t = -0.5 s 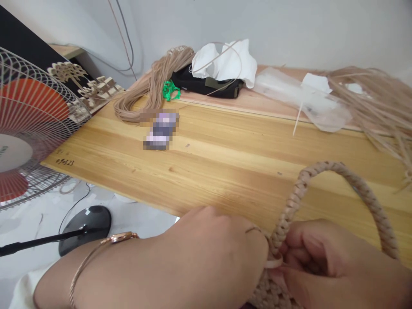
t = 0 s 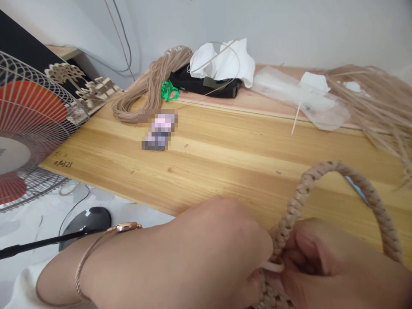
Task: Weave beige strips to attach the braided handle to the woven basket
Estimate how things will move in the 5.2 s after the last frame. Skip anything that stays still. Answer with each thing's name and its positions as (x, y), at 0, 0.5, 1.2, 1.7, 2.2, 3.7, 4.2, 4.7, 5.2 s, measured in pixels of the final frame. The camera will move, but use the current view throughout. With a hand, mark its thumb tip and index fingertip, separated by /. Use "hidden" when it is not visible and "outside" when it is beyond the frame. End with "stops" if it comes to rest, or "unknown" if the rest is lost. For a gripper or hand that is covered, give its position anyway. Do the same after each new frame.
woven beige basket with braided handle: (274, 292) (269, 289) (267, 286) (267, 284) (278, 271) (288, 222) (286, 225) (287, 225) (285, 222)
beige weaving strip: (273, 267) (268, 259) (265, 255) (264, 253) (256, 216) (236, 187) stops
left hand: (238, 260)/(234, 288) (243, 258)/(237, 288) (247, 256)/(236, 278) (250, 257)/(241, 271) (252, 225)/(249, 240) (260, 198)/(252, 205) (260, 199)/(255, 204) (262, 209)/(252, 207) (265, 205)/(248, 210)

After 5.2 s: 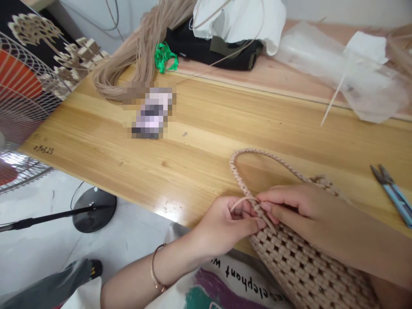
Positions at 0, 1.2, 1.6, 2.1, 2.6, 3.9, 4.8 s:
woven beige basket with braided handle: (309, 259) (307, 258) (306, 258) (305, 259) (311, 249) (302, 255) (313, 254)
beige weaving strip: (243, 199) (251, 209) (251, 210) (252, 209) (253, 210) (251, 213) (248, 214)
left hand: (282, 230)/(256, 228) (280, 226)/(275, 228) (270, 224)/(270, 231) (264, 215)/(263, 231) (268, 213)/(254, 234) (260, 216)/(252, 236) (263, 218)/(266, 226)

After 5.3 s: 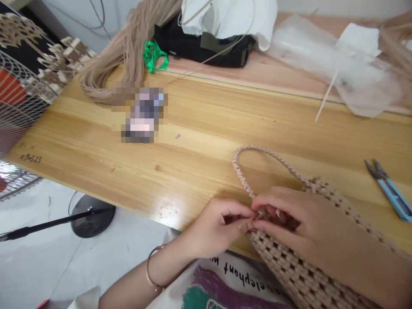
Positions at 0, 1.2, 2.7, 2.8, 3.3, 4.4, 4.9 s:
woven beige basket with braided handle: (303, 262) (302, 263) (309, 273) (309, 273) (313, 268) outside outside
beige weaving strip: (252, 219) (256, 231) (259, 243) (258, 241) (263, 235) outside outside
left hand: (258, 224)/(264, 234) (239, 235)/(263, 244) (252, 248)/(266, 253) (250, 246)/(265, 256) (273, 243)/(259, 251) outside (294, 304)/(267, 304)
right hand: (254, 221)/(257, 222) (268, 218)/(278, 237) (268, 230)/(275, 253) (268, 227)/(280, 252) (270, 221)/(281, 239) outside/(296, 285) outside/(303, 287)

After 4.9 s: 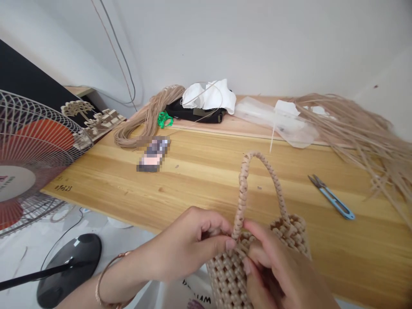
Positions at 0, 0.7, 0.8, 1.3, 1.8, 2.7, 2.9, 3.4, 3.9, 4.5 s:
woven beige basket with braided handle: (251, 266) (271, 268) (271, 267) (260, 276) (256, 277) (250, 184) (246, 181) (242, 179) (239, 182) (238, 180)
beige weaving strip: (239, 250) (258, 268) (256, 270) (247, 275) (237, 278) (244, 213) (238, 207) (227, 196) (229, 195) hidden
left hand: (238, 243)/(228, 255) (248, 246)/(218, 252) (245, 247)/(215, 250) (242, 253)/(213, 256) (236, 256)/(206, 258) (229, 198)/(235, 207) (220, 195)/(231, 199) (223, 191)/(227, 193) (221, 191)/(224, 196) (219, 191)/(222, 199)
right hand: (254, 261)/(238, 226) (261, 149)/(252, 174) (266, 153)/(256, 174) (229, 223)/(236, 240) (231, 220)/(235, 244) (315, 135)/(276, 193) (244, 206)/(241, 195) (236, 196)/(227, 199) (241, 193)/(231, 204) (232, 195)/(222, 196)

